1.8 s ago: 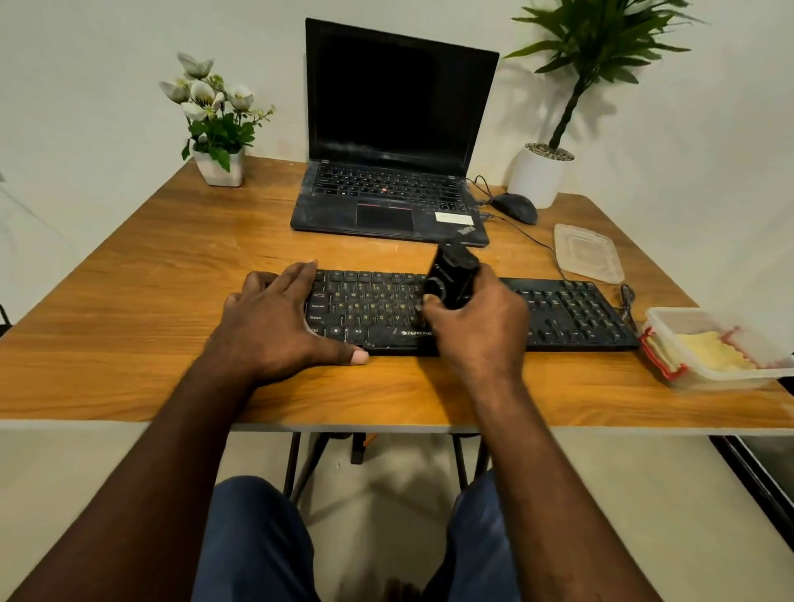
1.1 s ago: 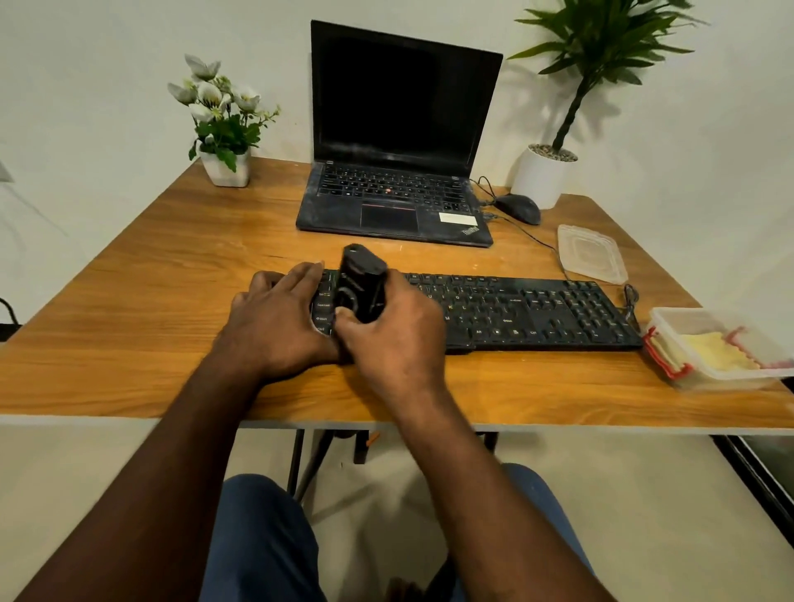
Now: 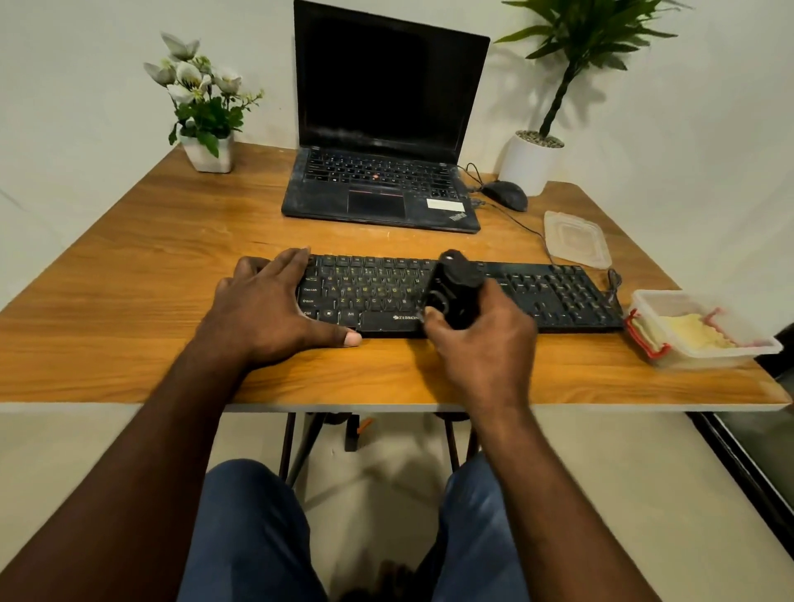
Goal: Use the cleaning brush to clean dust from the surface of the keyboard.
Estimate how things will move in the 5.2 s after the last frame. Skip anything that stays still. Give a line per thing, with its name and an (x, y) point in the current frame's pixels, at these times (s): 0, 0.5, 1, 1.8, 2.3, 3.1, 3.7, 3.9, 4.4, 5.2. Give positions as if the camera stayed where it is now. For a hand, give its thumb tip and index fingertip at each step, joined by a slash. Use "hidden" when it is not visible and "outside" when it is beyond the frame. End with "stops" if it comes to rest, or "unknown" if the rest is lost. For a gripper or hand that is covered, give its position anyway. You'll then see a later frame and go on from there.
black cleaning brush: (452, 289) (354, 289) (455, 296) (401, 312) (530, 307) (327, 242) (315, 225) (404, 226) (399, 239) (426, 259)
left hand: (360, 330)/(306, 241) (346, 330)/(311, 251) (339, 336)/(308, 243) (339, 334)/(309, 240) (348, 340)/(313, 241) (340, 345)/(293, 224) (342, 343)/(292, 218) (347, 342)/(298, 222) (344, 343)/(305, 225) (347, 343)/(313, 233)
right hand: (429, 308)/(458, 281) (340, 309)/(369, 277) (431, 315)/(460, 290) (382, 333)/(407, 296) (504, 325)/(530, 308) (313, 263)/(331, 231) (304, 250)/(323, 218) (386, 244)/(410, 218) (385, 258)/(408, 231) (412, 271)/(438, 249)

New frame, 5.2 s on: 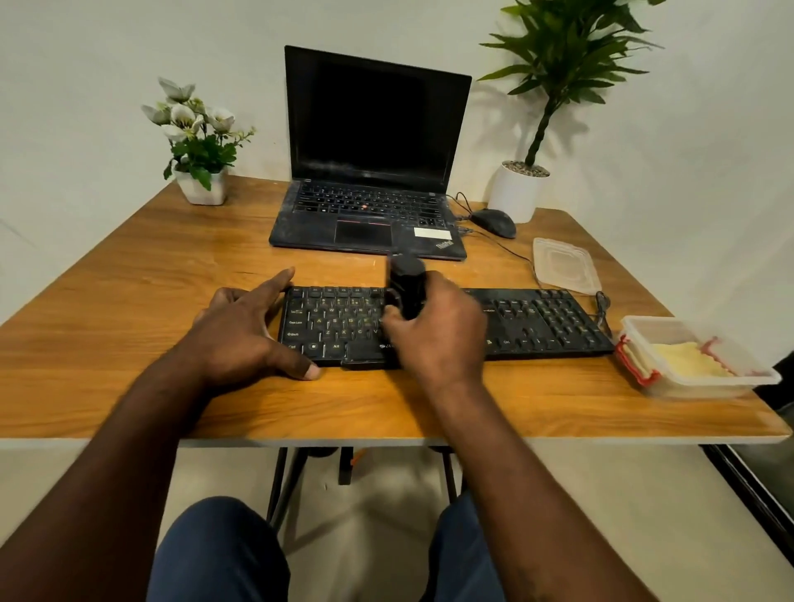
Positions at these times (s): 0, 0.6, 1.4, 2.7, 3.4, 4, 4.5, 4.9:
black cleaning brush: (404, 288) (499, 294) (499, 314) (482, 328) (451, 315) (604, 315) (585, 317) (596, 308)
black external keyboard: (447, 325) (444, 325) (442, 324) (444, 327) (454, 325) (449, 320) (428, 312) (424, 305)
left hand: (320, 374)/(292, 263) (320, 372)/(288, 274) (320, 370)/(288, 275) (316, 367)/(286, 276) (364, 367)/(325, 263) (350, 364)/(319, 256) (325, 354)/(301, 251) (321, 344)/(297, 245)
right hand: (390, 301)/(417, 278) (477, 311)/(510, 292) (476, 329)/(508, 305) (460, 345)/(488, 319) (431, 335)/(456, 306) (575, 326)/(610, 308) (559, 329)/(594, 309) (572, 319)/(607, 304)

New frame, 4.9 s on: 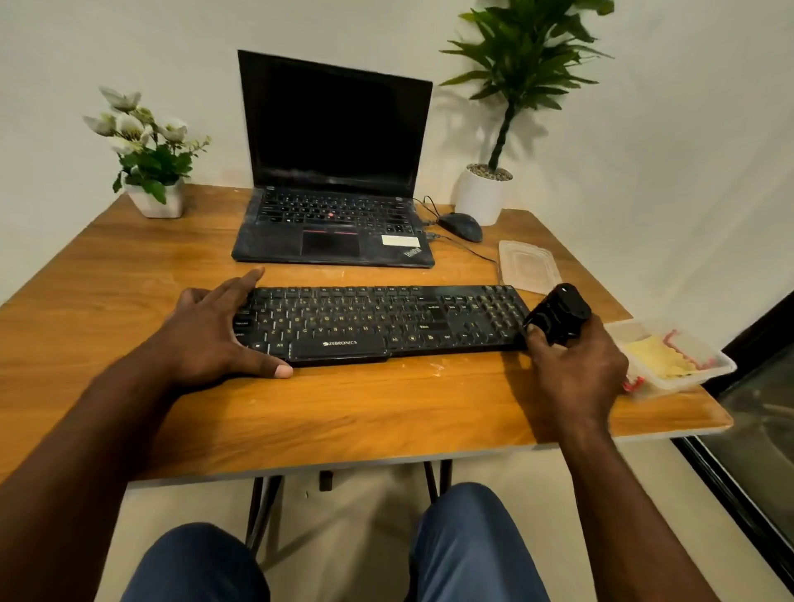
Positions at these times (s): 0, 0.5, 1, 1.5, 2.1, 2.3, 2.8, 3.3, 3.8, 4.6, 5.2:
black cleaning brush: (556, 315) (509, 305) (497, 290) (488, 289) (485, 291) (492, 291) (472, 277) (450, 260) (442, 261) (418, 267) (443, 268)
black external keyboard: (392, 320) (372, 298) (365, 287) (354, 288) (344, 289) stops
left hand: (288, 370)/(259, 264) (276, 334)/(235, 257) (271, 315)/(224, 264) (259, 320)/(210, 270) (244, 319)/(202, 272) (245, 320)/(200, 273) (242, 319)/(201, 275) (243, 317)/(199, 275) (245, 319)/(202, 271) (258, 317)/(236, 275) (259, 319)/(239, 277)
right hand: (534, 327)/(566, 311) (489, 310)/(513, 298) (479, 291)/(504, 282) (471, 295)/(490, 284) (465, 298)/(491, 283) (471, 298)/(497, 284) (453, 288)/(477, 270) (437, 276)/(455, 251) (427, 277)/(446, 249) (408, 285)/(422, 253) (431, 282)/(450, 255)

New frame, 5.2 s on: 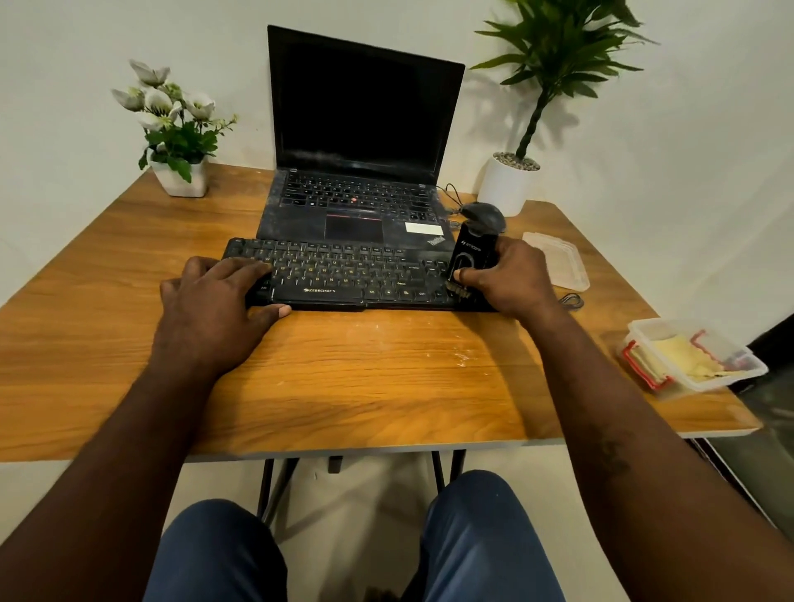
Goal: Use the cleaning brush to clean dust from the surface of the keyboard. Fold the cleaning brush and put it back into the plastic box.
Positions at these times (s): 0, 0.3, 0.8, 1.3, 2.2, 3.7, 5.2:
black cleaning brush: (471, 258) (460, 250) (426, 249) (440, 255) (445, 254) (482, 261) (624, 360)
left hand: (287, 301)/(267, 259) (289, 301)/(269, 260) (287, 303)/(267, 262) (287, 301)/(267, 263) (287, 301)/(266, 263) (284, 300)/(263, 263) (620, 399)/(585, 333)
right hand: (460, 271)/(479, 245) (445, 264)/(466, 238) (422, 266)/(437, 244) (436, 271)/(445, 243) (438, 276)/(444, 244) (471, 279)/(489, 247) (613, 365)/(646, 336)

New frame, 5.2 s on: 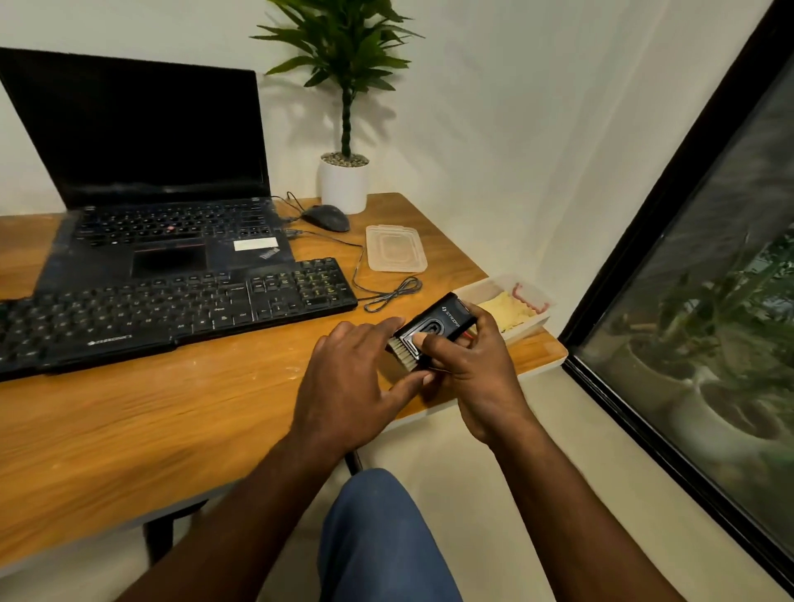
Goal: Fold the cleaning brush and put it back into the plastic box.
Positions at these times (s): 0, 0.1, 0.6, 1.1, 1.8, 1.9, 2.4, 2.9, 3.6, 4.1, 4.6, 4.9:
black cleaning brush: (432, 331) (433, 332) (423, 336) (425, 338) (427, 340) (427, 341) (454, 338) (409, 329) (419, 326) stops
yellow cleaning cloth: (505, 310) (505, 310) (505, 310) (505, 310) (505, 310) (505, 310) (505, 310) (505, 310) (505, 310) (482, 324) (472, 330) (470, 329)
left hand: (428, 370)/(396, 316) (428, 370)/(398, 320) (418, 369)/(389, 334) (413, 372)/(386, 332) (414, 373)/(390, 332) (414, 372)/(389, 331) (440, 370)/(418, 329) (413, 340)/(381, 313) (414, 337)/(386, 305) (407, 336)/(379, 294) (407, 333)/(384, 299) (405, 337)/(380, 301)
right hand: (419, 339)/(450, 304) (422, 341)/(451, 302) (405, 346)/(434, 304) (415, 338)/(433, 311) (423, 341)/(433, 320) (419, 354)/(435, 319) (465, 354)/(476, 286) (508, 321)/(512, 312) (489, 324)/(481, 316) (504, 338)/(485, 327) (497, 335)/(482, 329) (491, 334)/(481, 328)

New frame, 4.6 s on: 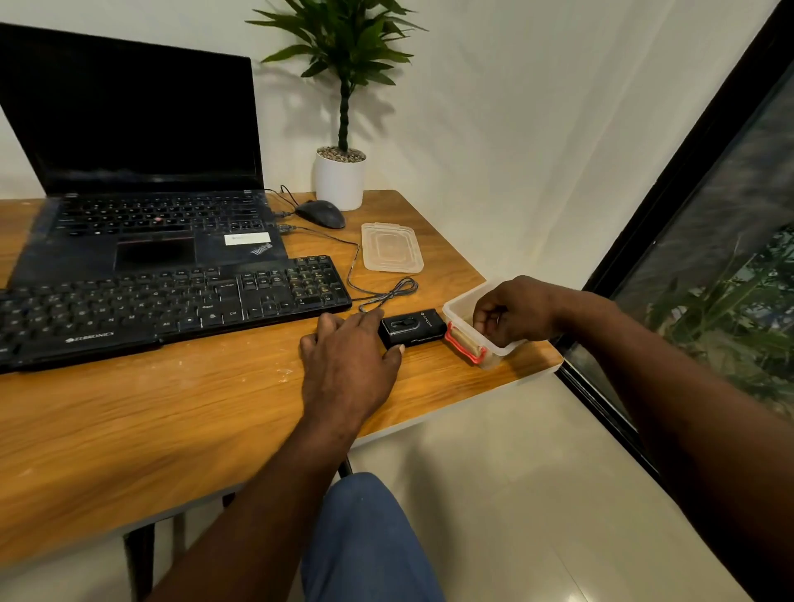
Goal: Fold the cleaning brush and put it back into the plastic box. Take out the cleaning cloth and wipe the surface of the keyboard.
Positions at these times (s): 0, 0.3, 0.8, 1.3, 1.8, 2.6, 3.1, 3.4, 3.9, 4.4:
black external keyboard: (161, 307) (161, 307) (161, 307) (161, 307) (161, 307) (161, 307) (187, 305) (188, 307) (200, 302) (196, 302)
yellow cleaning cloth: (469, 335) (468, 334) (471, 329) (475, 314) (521, 238) (215, 319) (113, 262) (6, 283) outside outside
left hand: (402, 337)/(379, 301) (400, 341)/(375, 303) (401, 343)/(377, 301) (402, 344)/(379, 299) (404, 336)/(388, 295) (220, 337)/(217, 324) outside outside outside outside
right hand: (493, 340)/(478, 334) (487, 339)/(478, 333) (483, 337)/(482, 333) (480, 316)/(486, 313) (521, 232)/(517, 239) (276, 299)/(268, 293) (215, 278)/(221, 246) (96, 296)/(97, 274) (0, 316)/outside (0, 312)/outside

